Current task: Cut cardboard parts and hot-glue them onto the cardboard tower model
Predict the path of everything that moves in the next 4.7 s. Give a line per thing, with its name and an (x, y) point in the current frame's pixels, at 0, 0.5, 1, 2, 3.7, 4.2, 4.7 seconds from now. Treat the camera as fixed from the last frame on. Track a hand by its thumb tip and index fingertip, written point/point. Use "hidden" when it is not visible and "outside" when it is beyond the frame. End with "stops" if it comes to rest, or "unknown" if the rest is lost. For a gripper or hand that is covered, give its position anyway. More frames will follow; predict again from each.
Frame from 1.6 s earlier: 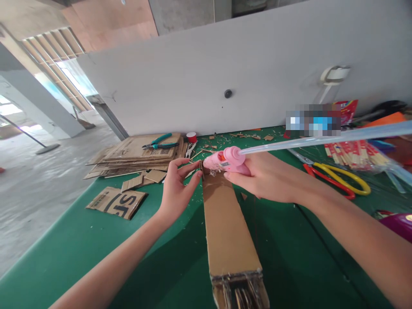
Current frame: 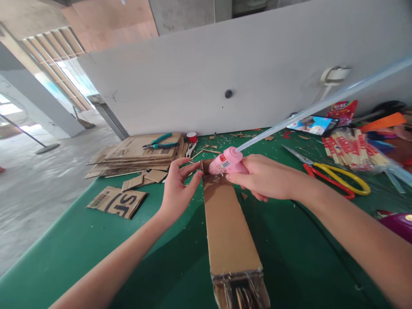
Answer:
pink hot glue gun: (228, 162) (243, 157) (223, 167) hidden (247, 161) (260, 144) (277, 121)
cardboard tower model: (229, 232) (229, 232) (229, 232) (229, 232) (229, 232) (230, 232) (245, 238)
left hand: (202, 173)/(191, 162) (200, 174)/(190, 163) (201, 174)/(191, 162) (201, 173)/(191, 162) (200, 173)/(192, 163) (205, 201)/(211, 169) (204, 221)/(216, 186)
right hand: (232, 175)/(252, 187) (243, 169)/(265, 183) (228, 176)/(237, 188) unknown

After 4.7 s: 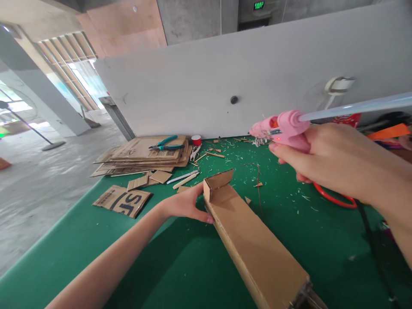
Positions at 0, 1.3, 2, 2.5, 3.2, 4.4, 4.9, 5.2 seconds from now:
pink hot glue gun: (285, 129) hidden (299, 199) (258, 209) (275, 197) (267, 196) (273, 195) (273, 195)
cardboard tower model: (251, 240) (221, 167) (218, 170) (213, 167) (213, 168) (216, 171) (218, 173) (218, 173)
left hand: (210, 222)/(222, 189) (213, 188)/(200, 169) (217, 187)/(206, 178) (213, 182)/(205, 176) (199, 176)/(199, 174) (205, 180)/(205, 178) (207, 183)/(207, 182) (206, 183)/(206, 182)

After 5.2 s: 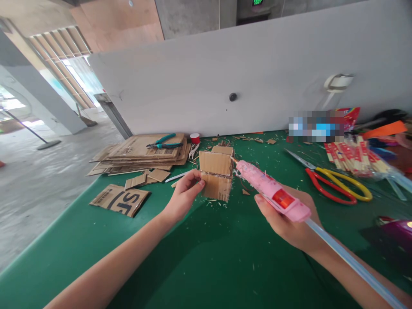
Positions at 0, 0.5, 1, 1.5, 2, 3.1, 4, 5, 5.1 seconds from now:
pink hot glue gun: (273, 192) (267, 196) (275, 192) (269, 196) (264, 198) (262, 188) (262, 191) (261, 186) (259, 185)
right hand: (260, 197)/(278, 214) (257, 201)/(268, 213) (260, 200)/(262, 203) (258, 203)/(272, 216) (256, 205)/(270, 218) (253, 197)/(266, 216) (251, 202)/(255, 212) (252, 195)/(254, 205) (250, 193)/(252, 204)

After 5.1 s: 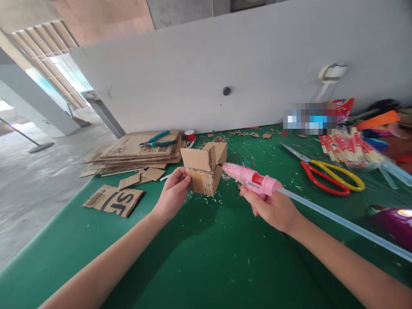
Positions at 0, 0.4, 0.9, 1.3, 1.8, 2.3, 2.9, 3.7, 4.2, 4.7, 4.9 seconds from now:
pink hot glue gun: (251, 179) (251, 182) (251, 183) (250, 193) (252, 195) (259, 190) (261, 183) (260, 184) (264, 184) (268, 195) (301, 178)
left hand: (191, 176)/(190, 176) (191, 176)/(190, 176) (191, 176)/(190, 176) (191, 177)/(190, 175) (198, 179)/(196, 179) (198, 178)/(195, 179) (199, 180)/(196, 182) (199, 180)/(197, 182) (200, 181)/(197, 183) (198, 180)/(195, 182) (209, 187)/(204, 191)
right hand: (242, 188)/(245, 199) (243, 191)/(247, 203) (243, 194)/(250, 208) (241, 204)/(248, 214) (244, 202)/(256, 211) (249, 198)/(260, 206) (249, 189)/(257, 197) (252, 190)/(266, 201) (252, 190)/(266, 201) (257, 198)/(266, 206) (269, 183)/(265, 182)

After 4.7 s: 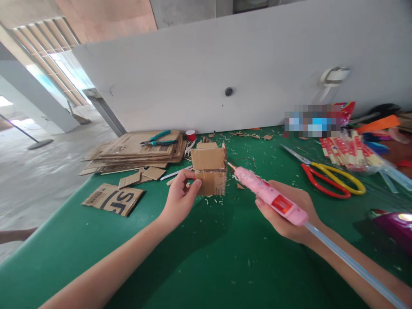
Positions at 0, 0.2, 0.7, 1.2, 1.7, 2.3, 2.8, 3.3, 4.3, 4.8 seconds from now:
pink hot glue gun: (271, 197) (305, 181) (314, 159) (304, 158) (305, 159) (303, 160) (301, 159) (275, 162) (269, 169) (293, 155)
cardboard tower model: (209, 167) (214, 169) (220, 169) (221, 162) (217, 156) (218, 154) (220, 159) stops
small cardboard rectangle: hidden (181, 188) (181, 188) (181, 188) (181, 188) (181, 188) (181, 188) (181, 188) (199, 194) (229, 160)
left hand: (200, 180)/(197, 183) (211, 188)/(206, 192) (226, 192)/(231, 183) (208, 173)/(212, 151) (210, 160)/(204, 156) (213, 155)/(208, 153) (208, 169)/(208, 151) (170, 169)/(167, 165) (196, 194)/(199, 193) (224, 152)/(227, 151)
right hand: (260, 200)/(269, 208) (273, 185)/(268, 183) (296, 162)/(285, 159) (289, 164)/(281, 161) (291, 164)/(282, 161) (290, 165)/(279, 162) (284, 166)/(278, 164) (278, 173)/(278, 161) (278, 178)/(277, 165) (284, 167)/(286, 158)

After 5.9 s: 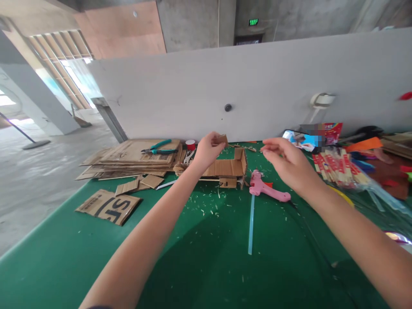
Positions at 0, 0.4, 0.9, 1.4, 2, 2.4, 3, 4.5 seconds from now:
cardboard tower model: (218, 169) (219, 169) (217, 168) (217, 174) (218, 174) (217, 176) (214, 191) (210, 192)
small cardboard rectangle: (220, 139) (236, 145) (234, 149) (236, 156) (239, 156) (238, 157) (227, 145) (206, 139)
scissors with red and yellow handles: (325, 191) (325, 191) (325, 191) (325, 191) (325, 191) (325, 191) (325, 191) (303, 157)
left hand: (225, 145)/(224, 142) (232, 155)/(240, 151) (230, 158)/(241, 158) (228, 162)/(240, 161) (231, 159)/(238, 159) (243, 155)/(243, 163) (229, 133)/(231, 133) (208, 145)/(208, 143)
right hand: (263, 151)/(261, 145) (246, 180)/(238, 160) (239, 181)/(237, 159) (233, 192)/(236, 170) (233, 193)/(237, 166) (232, 193)/(237, 168) (227, 206)/(235, 175) (284, 157)/(294, 162)

